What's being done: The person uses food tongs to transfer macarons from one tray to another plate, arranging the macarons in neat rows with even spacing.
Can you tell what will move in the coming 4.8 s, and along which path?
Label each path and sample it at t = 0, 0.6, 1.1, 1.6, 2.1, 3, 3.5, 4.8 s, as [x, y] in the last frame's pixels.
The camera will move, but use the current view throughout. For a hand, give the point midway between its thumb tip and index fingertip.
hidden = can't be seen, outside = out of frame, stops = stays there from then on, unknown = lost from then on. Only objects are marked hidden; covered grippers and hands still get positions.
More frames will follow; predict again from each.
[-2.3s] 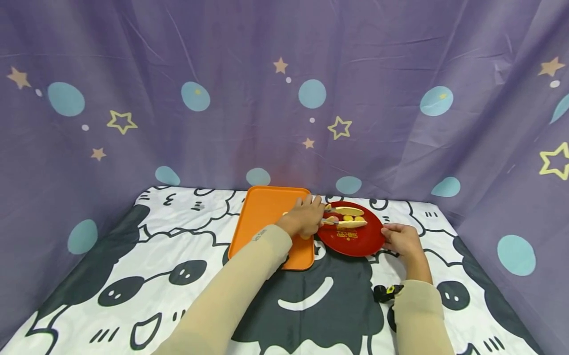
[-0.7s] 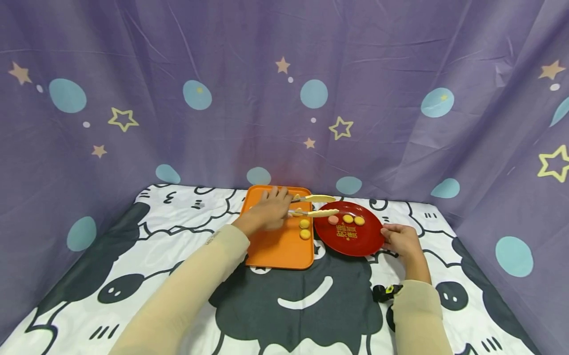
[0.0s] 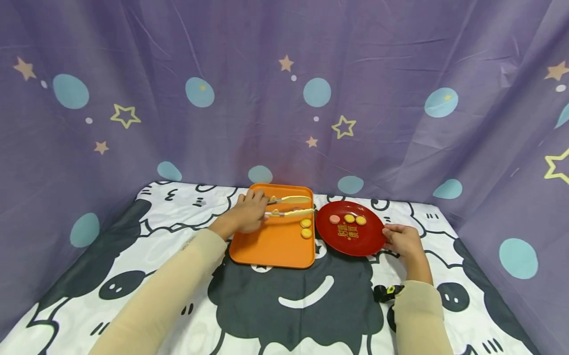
cream food tongs: [278, 207] [269, 211] [268, 212] [268, 212] [268, 212] [268, 208] [271, 206] [301, 216]
pink macaron: [298, 209] [298, 209] [298, 209] [298, 210] [298, 210] [299, 207] [303, 204] [333, 219]
left hand: [264, 208] [255, 211] [254, 212] [254, 212] [254, 212] [254, 210] [257, 207] [284, 218]

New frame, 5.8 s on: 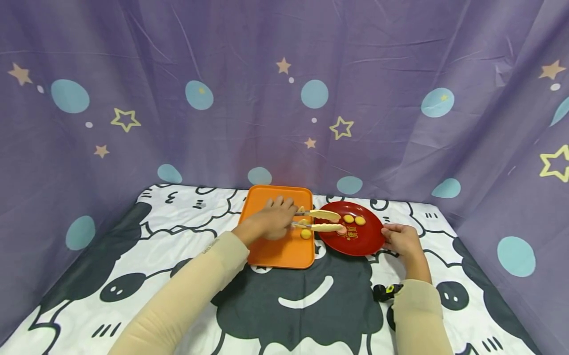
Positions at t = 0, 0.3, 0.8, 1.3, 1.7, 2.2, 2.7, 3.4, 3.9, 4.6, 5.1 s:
cream food tongs: [307, 220] [300, 217] [287, 218] [280, 223] [274, 227] [273, 230] [273, 230] [274, 229] [274, 228] [279, 223] [288, 221]
yellow macaron: [306, 234] [306, 234] [306, 234] [306, 234] [306, 234] [306, 234] [306, 234] [305, 232] [305, 231] [310, 225] [320, 223]
left hand: [289, 220] [283, 217] [272, 218] [264, 222] [258, 228] [256, 230] [257, 229] [257, 230] [256, 229] [261, 223] [270, 221]

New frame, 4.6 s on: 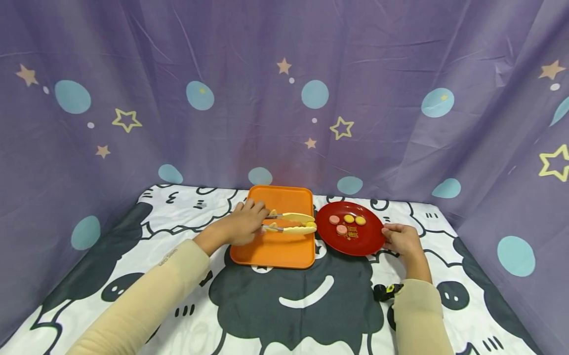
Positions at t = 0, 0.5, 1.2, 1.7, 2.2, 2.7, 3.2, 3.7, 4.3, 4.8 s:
cream food tongs: [279, 223] [288, 221] [307, 219] [317, 219] [322, 220] [325, 221] [325, 222] [324, 222] [324, 222] [320, 215]
yellow macaron: [310, 225] [320, 223] [338, 222] [348, 222] [353, 223] [354, 225] [354, 226] [350, 227] stops
left hand: [262, 223] [271, 221] [288, 219] [297, 219] [303, 221] [305, 223] [306, 222] [304, 222] [306, 222] [303, 215]

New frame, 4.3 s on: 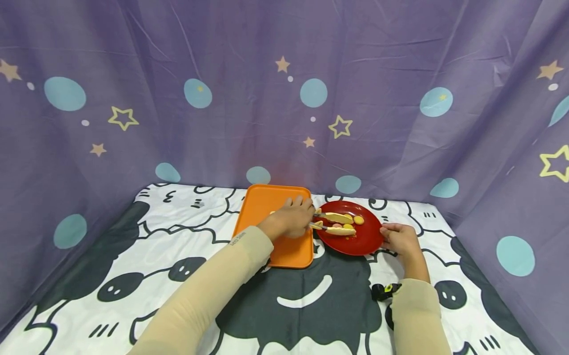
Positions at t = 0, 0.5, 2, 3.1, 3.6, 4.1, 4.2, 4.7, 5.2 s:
cream food tongs: [323, 222] [318, 215] [277, 216] [273, 220] [274, 221] [273, 221] [273, 221] [275, 216] [279, 212]
left hand: [304, 221] [302, 215] [261, 216] [257, 221] [258, 221] [257, 221] [258, 221] [257, 217] [261, 213]

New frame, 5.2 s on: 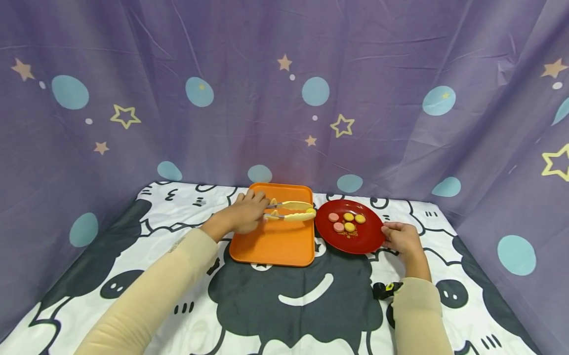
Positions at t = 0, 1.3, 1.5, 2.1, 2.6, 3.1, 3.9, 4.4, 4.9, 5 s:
cream food tongs: [280, 211] [308, 212] [314, 214] [328, 220] [330, 222] [333, 223] [333, 221] [331, 220] [321, 213] [317, 211]
yellow macaron: [310, 211] [339, 214] [344, 215] [357, 222] [360, 224] stops
left hand: [263, 211] [290, 214] [295, 215] [306, 221] [311, 223] [314, 224] [315, 222] [312, 219] [302, 213] [299, 212]

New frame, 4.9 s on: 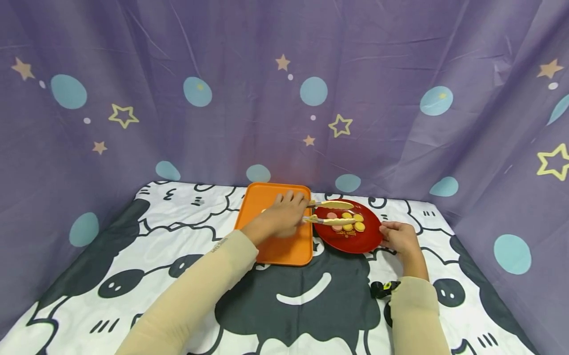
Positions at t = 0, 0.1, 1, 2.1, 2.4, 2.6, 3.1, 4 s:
cream food tongs: [319, 213] [315, 211] [259, 202] [210, 201] [204, 202] [202, 204] [204, 207] [205, 208]
left hand: [301, 213] [297, 211] [246, 204] [195, 210] [194, 214] [194, 215] [196, 219] [195, 220]

